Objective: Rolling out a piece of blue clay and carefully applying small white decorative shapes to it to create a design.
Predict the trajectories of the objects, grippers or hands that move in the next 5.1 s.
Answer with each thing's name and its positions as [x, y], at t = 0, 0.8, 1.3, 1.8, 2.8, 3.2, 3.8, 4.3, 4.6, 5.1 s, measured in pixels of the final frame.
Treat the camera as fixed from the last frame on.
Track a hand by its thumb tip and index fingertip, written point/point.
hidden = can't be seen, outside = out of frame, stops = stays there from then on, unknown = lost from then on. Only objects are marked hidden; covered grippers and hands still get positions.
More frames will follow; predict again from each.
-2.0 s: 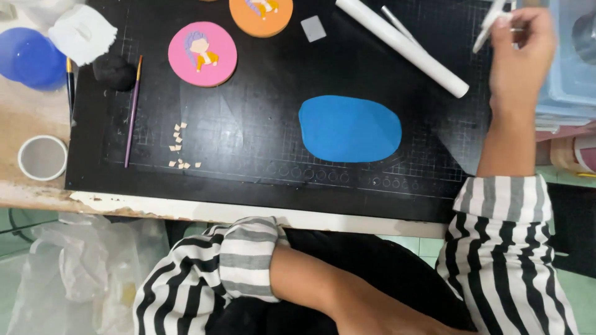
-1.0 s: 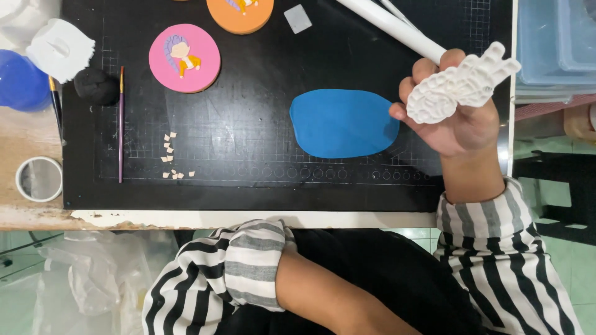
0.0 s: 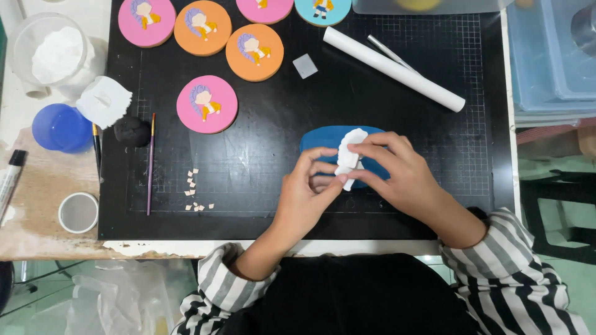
white figure-shaped embossing stamp: [350, 159] [326, 125] [324, 124] [323, 121] [323, 122] [323, 118] [323, 119] [325, 121] [325, 127] [323, 122]
left hand: [345, 180]/[334, 154] [336, 180]/[327, 156] [335, 178]/[327, 156] [335, 171]/[327, 147] [317, 155]/[326, 141] [314, 148]/[322, 140] [313, 149]/[323, 140] [281, 164]/[299, 147] [279, 167]/[299, 151] [290, 172]/[309, 159]
right hand: [354, 171]/[352, 145] [325, 130]/[324, 117] [324, 131]/[324, 116] [333, 133]/[332, 120] [333, 130]/[339, 129] [332, 132]/[340, 129] [331, 130]/[330, 113] [323, 129]/[325, 114] [325, 130]/[326, 117] [319, 121]/[336, 131]

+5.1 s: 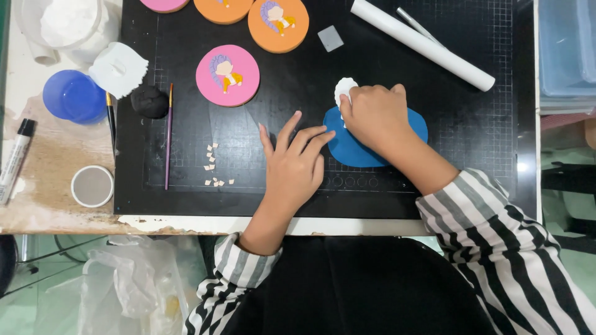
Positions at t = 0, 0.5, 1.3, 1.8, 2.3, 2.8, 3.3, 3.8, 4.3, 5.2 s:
white figure-shaped embossing stamp: [346, 100] [351, 89] [375, 100] [373, 97] [373, 94] [372, 94] [369, 99] [370, 95] [367, 96] [374, 95]
left hand: [313, 149]/[333, 136] [311, 147]/[330, 136] [349, 160]/[361, 146] [386, 163]/[383, 134] [384, 161]/[380, 130] [375, 147]/[372, 121] [371, 148]/[372, 124] [366, 147]/[371, 120] [364, 142]/[371, 118] [334, 152]/[343, 133]
right hand: [342, 98]/[357, 110] [353, 82]/[369, 99] [382, 109]/[382, 87] [373, 106]/[372, 90] [372, 103]/[371, 88] [375, 104]/[386, 97] [377, 108]/[386, 108] [376, 110]/[388, 110] [372, 109]/[383, 107] [371, 103]/[374, 91]

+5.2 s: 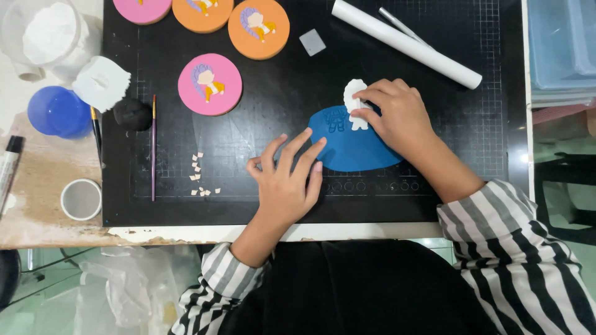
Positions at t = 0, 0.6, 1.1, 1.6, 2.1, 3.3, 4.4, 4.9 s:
white figure-shaped embossing stamp: [358, 103] [357, 107] [355, 105] [370, 94] [374, 90] [352, 96] [353, 100] [347, 111]
flat sheet of blue clay: [358, 139] [358, 139] [358, 139] [367, 126] [369, 125] [362, 124] [358, 133] [351, 143]
left hand: [317, 165]/[325, 144] [321, 174]/[332, 161] [317, 174]/[329, 165] [336, 164]/[337, 140] [348, 102]/[352, 93] [331, 99]/[319, 78] [310, 122]/[310, 92] [321, 157]/[305, 110]
right hand: [355, 112]/[358, 99] [353, 115]/[362, 104] [355, 102]/[367, 112] [373, 88]/[393, 112] [374, 84]/[396, 110] [391, 107]/[391, 95] [401, 113]/[399, 104] [388, 145]/[388, 108]

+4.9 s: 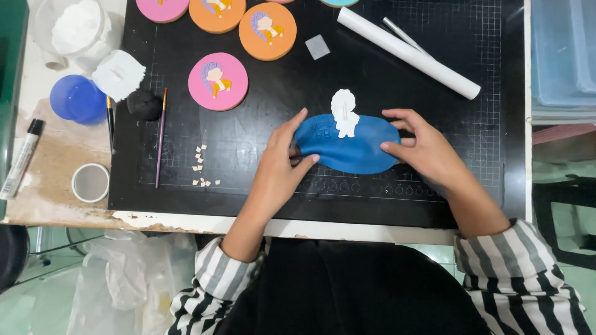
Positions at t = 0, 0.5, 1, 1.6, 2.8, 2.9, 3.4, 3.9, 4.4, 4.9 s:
left hand: [315, 155]/[303, 110] [303, 171]/[310, 127] [316, 173]/[300, 167] [312, 177]/[326, 160] [324, 182]/[333, 175] [324, 189]/[330, 180] [327, 208]/[333, 165] [338, 174]/[339, 151] [329, 163]/[327, 140] [330, 139]/[331, 112]
right hand: [383, 148]/[386, 114] [384, 149]/[382, 126] [376, 171]/[375, 161] [388, 166]/[386, 160] [348, 203]/[341, 161] [349, 204]/[341, 161] [370, 209]/[355, 168] [345, 124]/[363, 121] [348, 105]/[362, 124] [344, 106]/[359, 125]

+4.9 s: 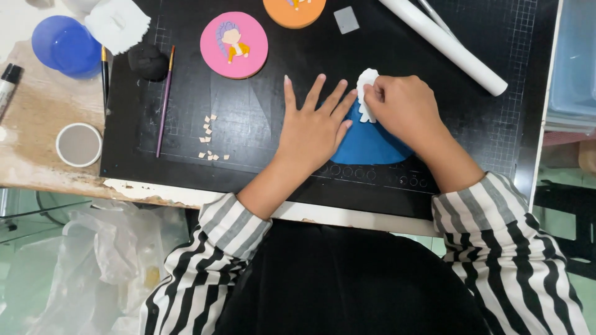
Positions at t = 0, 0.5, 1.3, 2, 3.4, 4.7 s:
white figure-shaped embossing stamp: [368, 95] [372, 94] [398, 88] [395, 91] [433, 80] [433, 80]
left hand: [351, 121]/[354, 92] [353, 123]/[352, 96] [355, 125]/[353, 90] [394, 102]/[387, 99] [330, 117]/[324, 101] [367, 107]/[376, 69]
right hand: [368, 87]/[382, 109] [374, 84]/[386, 107] [407, 79]/[402, 97] [400, 83]/[403, 101] [401, 113]/[402, 104] [411, 119]/[414, 98]

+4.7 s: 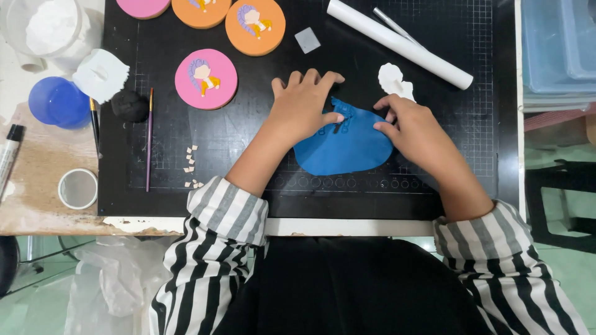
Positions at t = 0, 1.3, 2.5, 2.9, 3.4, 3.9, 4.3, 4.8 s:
white figure-shaped embossing stamp: [396, 85] [382, 83] [363, 107] stops
left hand: [335, 119]/[338, 82] [412, 187]/[402, 140] [383, 178]/[368, 148] [385, 165]/[366, 132] [379, 153]/[364, 129] [375, 151]/[362, 128] [362, 153]/[360, 133] [366, 167]/[360, 145]
right hand: [380, 124]/[380, 103] [381, 90]/[386, 73] [364, 114]/[368, 100] [367, 118]/[383, 122] [364, 118]/[381, 117] [366, 121]/[384, 118] [362, 116]/[366, 98] [360, 114]/[369, 103]

